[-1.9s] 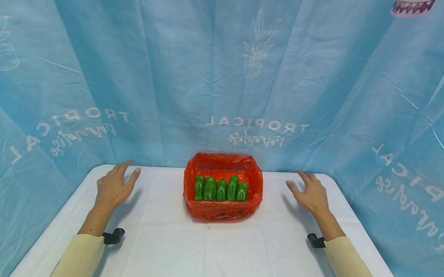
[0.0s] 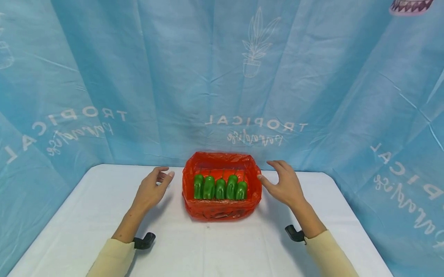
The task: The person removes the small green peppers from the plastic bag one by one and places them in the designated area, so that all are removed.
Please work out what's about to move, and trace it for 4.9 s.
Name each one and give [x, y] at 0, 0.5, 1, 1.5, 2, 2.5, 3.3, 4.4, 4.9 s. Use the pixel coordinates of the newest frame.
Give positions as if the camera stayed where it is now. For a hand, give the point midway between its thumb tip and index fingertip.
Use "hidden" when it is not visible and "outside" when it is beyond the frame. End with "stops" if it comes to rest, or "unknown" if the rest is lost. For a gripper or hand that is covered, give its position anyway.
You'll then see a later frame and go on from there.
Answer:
small green pepper: [241, 192] [241, 192] [241, 192] [241, 192] [241, 192] [239, 192] [238, 190] [239, 186] [240, 180]
left hand: [166, 170] [176, 171] [181, 176] [183, 177] stops
right hand: [258, 169] [249, 171] [241, 174] [234, 179] [234, 183] [234, 190] [232, 189] [233, 177] [235, 171]

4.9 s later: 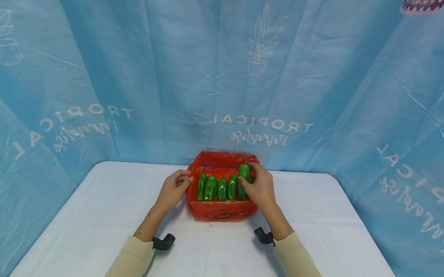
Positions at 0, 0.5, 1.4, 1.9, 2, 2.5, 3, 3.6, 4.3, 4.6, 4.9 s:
small green pepper: [243, 180] [248, 177] [262, 178] [272, 181] [274, 181] [277, 183] [277, 185] [274, 188] stops
right hand: [239, 170] [244, 166] [256, 165] [266, 168] [268, 168] [272, 172] [272, 175] [269, 180] [271, 182] [271, 178] [269, 175]

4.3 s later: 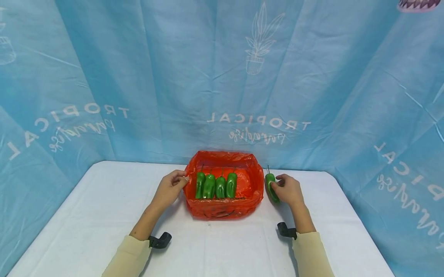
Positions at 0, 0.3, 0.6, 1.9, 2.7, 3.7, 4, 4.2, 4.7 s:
right hand: [269, 180] [269, 177] [267, 173] [244, 171] [231, 176] [227, 187] stops

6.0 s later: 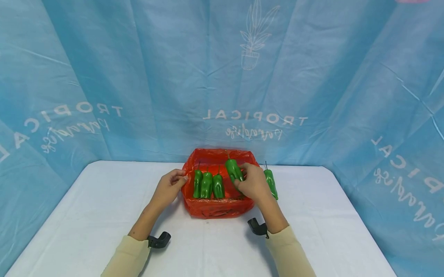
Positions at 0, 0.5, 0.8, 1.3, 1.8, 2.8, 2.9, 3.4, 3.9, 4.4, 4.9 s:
small green pepper: [236, 175] [246, 171] [254, 171] [264, 170] [275, 173] [284, 183] stops
right hand: [231, 174] [242, 170] [250, 170] [262, 169] [271, 172] [280, 182] [280, 182] [280, 183] [281, 176] [267, 167] [243, 167]

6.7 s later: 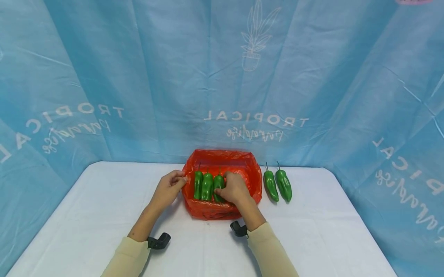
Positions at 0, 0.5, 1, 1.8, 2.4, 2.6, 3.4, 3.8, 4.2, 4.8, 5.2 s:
small green pepper: [219, 189] [220, 188] [220, 187] [222, 182] [227, 177] [229, 176] [236, 172] [239, 173] [247, 174] [263, 175] [275, 176]
right hand: [214, 184] [215, 184] [216, 182] [219, 175] [223, 168] [226, 167] [231, 163] [235, 163] [243, 165] [258, 167] [270, 169]

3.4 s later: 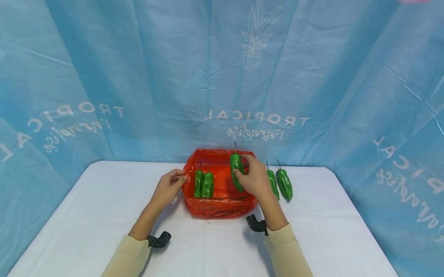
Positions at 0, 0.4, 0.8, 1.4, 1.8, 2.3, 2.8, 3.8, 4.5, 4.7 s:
small green pepper: [237, 172] [239, 172] [248, 173] [263, 174] [275, 175] [286, 173] [292, 175] [298, 180] stops
right hand: [232, 163] [235, 162] [244, 164] [259, 167] [271, 168] [282, 167] [288, 169] [294, 175] stops

